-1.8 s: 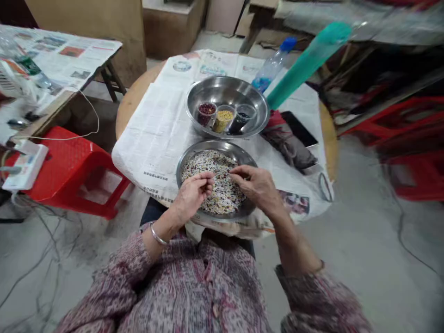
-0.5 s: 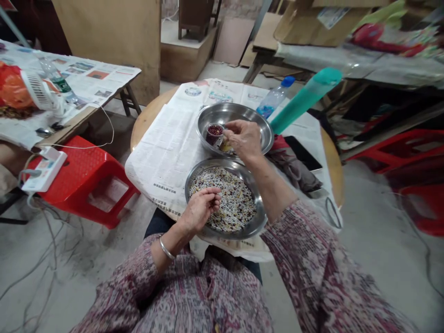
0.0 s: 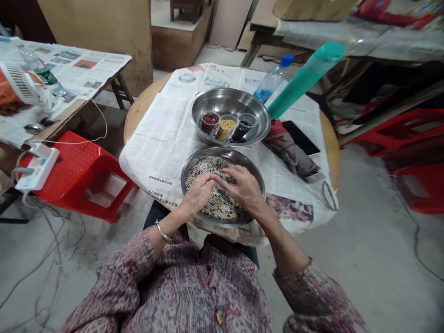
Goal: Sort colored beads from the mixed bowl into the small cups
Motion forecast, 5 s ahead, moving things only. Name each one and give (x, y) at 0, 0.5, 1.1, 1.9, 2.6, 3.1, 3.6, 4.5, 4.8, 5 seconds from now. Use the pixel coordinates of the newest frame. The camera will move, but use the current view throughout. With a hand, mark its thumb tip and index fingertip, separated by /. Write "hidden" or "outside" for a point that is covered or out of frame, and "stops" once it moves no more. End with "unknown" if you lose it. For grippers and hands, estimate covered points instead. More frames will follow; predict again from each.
left hand: (214, 183)/(221, 183) (224, 153)/(235, 140) (232, 115)/(245, 114) (211, 199)/(218, 205) (224, 185)/(228, 183) (226, 185)/(230, 182) (228, 191)/(230, 184) (228, 190)/(233, 176) (225, 181)/(226, 172) (225, 146)/(226, 135)
right hand: (219, 179)/(217, 174) (228, 196)/(220, 196) (230, 196)/(222, 195) (230, 194)/(223, 194) (235, 193)/(229, 187) stops

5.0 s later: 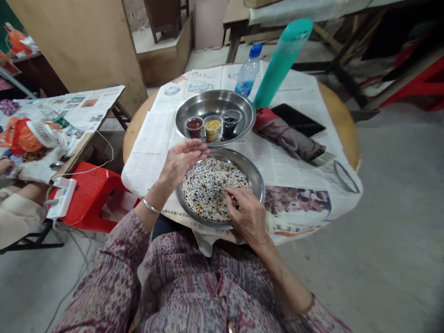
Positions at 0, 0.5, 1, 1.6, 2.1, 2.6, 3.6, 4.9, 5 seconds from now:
left hand: (203, 153)/(203, 141) (202, 119)/(210, 113) (211, 141)/(216, 136) (211, 199)/(216, 197) (221, 200)/(221, 201) (213, 195)/(219, 197) (214, 197)/(216, 201) (195, 205)/(204, 208) (197, 204)/(203, 209)

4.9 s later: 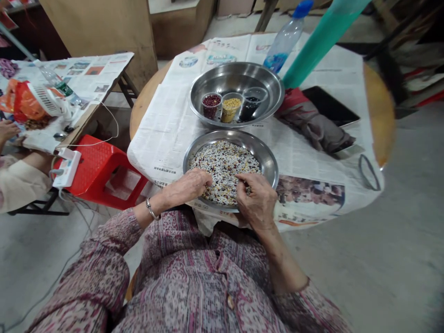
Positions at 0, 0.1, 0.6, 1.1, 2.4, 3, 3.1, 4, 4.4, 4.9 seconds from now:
left hand: (201, 185)/(209, 189) (203, 185)/(209, 191) (205, 183)/(207, 190) (212, 177)/(216, 179) (216, 188)/(221, 194) (215, 182)/(219, 185) (217, 187)/(221, 188) (219, 182)/(223, 183) (221, 187)/(226, 186) (224, 186)/(229, 189)

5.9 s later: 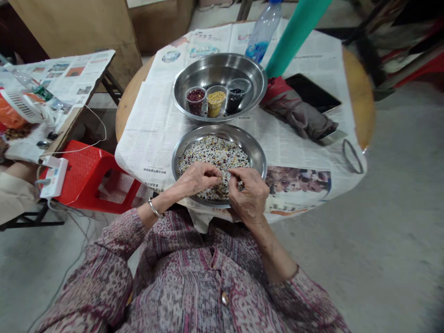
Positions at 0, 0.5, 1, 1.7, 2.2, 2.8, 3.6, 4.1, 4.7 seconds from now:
small handful of yellow beads: hidden (213, 174) (204, 176) (195, 176) (194, 176) (196, 179) (196, 179) (195, 182) (200, 186)
left hand: (221, 181)/(223, 184) (210, 170)/(216, 168) (204, 163)/(212, 162) (191, 150)/(214, 143) (183, 144)/(213, 139) (183, 151)/(214, 141) (205, 165)/(208, 146) (206, 174)/(211, 144) (195, 153)/(216, 147)
right hand: (235, 176)/(226, 172) (233, 177)/(224, 173) (231, 177)/(224, 172) (227, 177)/(221, 174) (213, 170)/(208, 166) (200, 175)/(198, 175) (233, 170)/(229, 168) (211, 174)/(206, 171) (210, 172)/(209, 176)

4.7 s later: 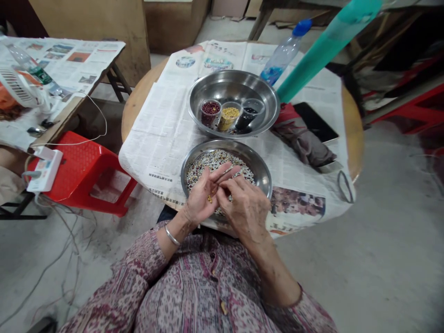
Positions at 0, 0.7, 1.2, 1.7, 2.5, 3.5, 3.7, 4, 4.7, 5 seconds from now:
small handful of yellow beads: (210, 199) (205, 195) (210, 189) (215, 183) hidden hidden hidden hidden hidden hidden
left hand: (208, 166)/(230, 163) (207, 167)/(223, 162) (201, 162)/(204, 177) (217, 164)/(215, 168) (255, 64)/(254, 92) (206, 182)/(209, 183) (204, 191)/(207, 191) (204, 194)/(203, 198) stops
right hand: (221, 186)/(220, 190) (238, 181)/(226, 177) (241, 186)/(230, 184) (235, 194)/(228, 190) (235, 193)/(228, 190) (217, 199)/(215, 193) (209, 200)/(207, 202) (220, 180)/(214, 179) (233, 170)/(230, 169) (227, 185)/(223, 187)

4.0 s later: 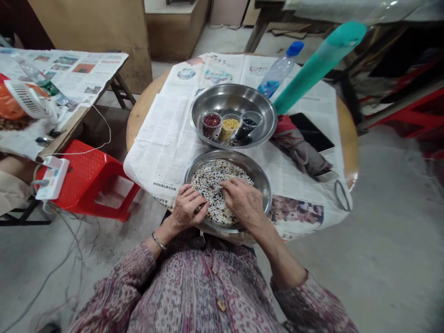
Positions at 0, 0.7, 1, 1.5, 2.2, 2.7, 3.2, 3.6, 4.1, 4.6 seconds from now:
right hand: (222, 188)/(217, 188) (235, 179)/(232, 178) (230, 194)/(225, 195) (221, 190)/(219, 186) (233, 186)/(230, 186) (238, 187)/(230, 183) (233, 172)/(232, 172) (233, 142)/(229, 141) (230, 130)/(229, 129) (234, 144)/(228, 143)

